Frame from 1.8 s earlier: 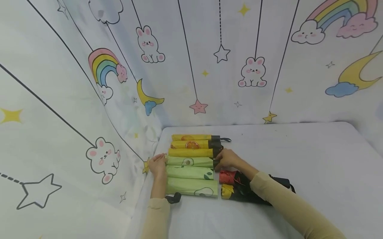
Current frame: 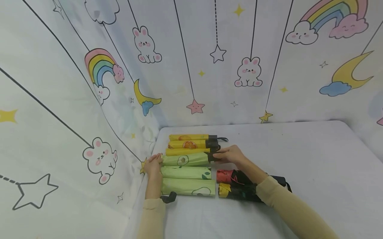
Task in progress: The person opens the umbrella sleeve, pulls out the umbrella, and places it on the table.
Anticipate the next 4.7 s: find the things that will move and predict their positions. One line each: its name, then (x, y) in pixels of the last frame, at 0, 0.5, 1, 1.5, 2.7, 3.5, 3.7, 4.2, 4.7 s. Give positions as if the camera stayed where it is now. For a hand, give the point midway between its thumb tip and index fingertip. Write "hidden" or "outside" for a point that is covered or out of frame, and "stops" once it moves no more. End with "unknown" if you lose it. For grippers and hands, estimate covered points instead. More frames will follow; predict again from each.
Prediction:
black umbrella with yellow tip: (211, 157) (212, 157) (214, 157) (215, 157) (219, 158) (223, 158) (225, 158) (230, 158) (235, 159)
right hand: (215, 155) (220, 154) (224, 154) (227, 154) (240, 154) (249, 155) (251, 155) (258, 156) (265, 157)

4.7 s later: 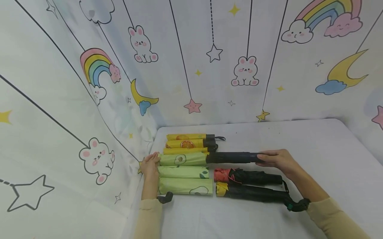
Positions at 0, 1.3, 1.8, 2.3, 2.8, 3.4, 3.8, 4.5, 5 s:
black umbrella with yellow tip: (232, 158) (242, 164) (243, 164) (235, 167) stops
left hand: (157, 156) (156, 156) (156, 156) (157, 156) (156, 154) (156, 152) (159, 151) (158, 147) (160, 146)
right hand: (261, 155) (273, 160) (273, 164) (272, 163) (265, 154) (248, 147) (238, 146) (225, 147) (219, 151)

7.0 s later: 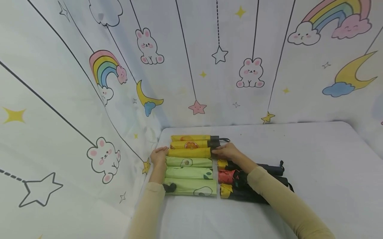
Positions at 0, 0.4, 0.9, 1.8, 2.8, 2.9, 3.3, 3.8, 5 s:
dark navy umbrella with yellow tip: (214, 153) (213, 152) (213, 151) (215, 148) (218, 149) (218, 148) (220, 149) (222, 149) (225, 149)
right hand: (216, 151) (215, 150) (216, 149) (222, 147) (231, 146) (232, 146) (235, 147) (239, 147) (246, 147)

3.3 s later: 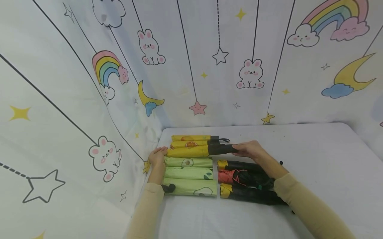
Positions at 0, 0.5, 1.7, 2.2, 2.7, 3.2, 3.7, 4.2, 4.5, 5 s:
dark navy umbrella with yellow tip: (220, 149) (222, 148) (226, 149) (227, 149) (229, 149) (233, 150) (237, 150) (241, 153) (244, 155) (245, 156)
right hand: (235, 147) (239, 147) (246, 148) (250, 147) (254, 148) (258, 149) (264, 150) (269, 152) (271, 154) (272, 156)

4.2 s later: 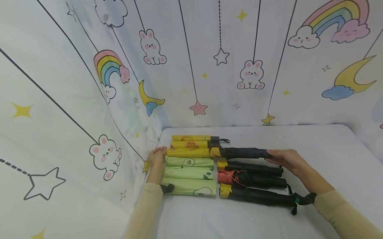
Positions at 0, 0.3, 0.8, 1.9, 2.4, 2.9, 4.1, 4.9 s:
left hand: (163, 148) (163, 148) (163, 149) (163, 146) (163, 144) (166, 142) (169, 143) (169, 145)
right hand: (269, 153) (271, 155) (272, 157) (255, 143) (240, 141) (230, 141) (220, 145) (218, 145)

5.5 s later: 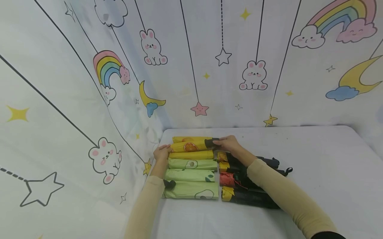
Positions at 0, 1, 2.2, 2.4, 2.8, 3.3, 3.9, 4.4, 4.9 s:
black folded umbrella: (211, 143) (211, 143) (213, 142) (214, 142) (215, 142) (216, 143) (218, 142) (221, 142) (224, 143)
right hand: (217, 141) (221, 140) (228, 139) (228, 139) (230, 139) (233, 140) (238, 139) (242, 139) (245, 140)

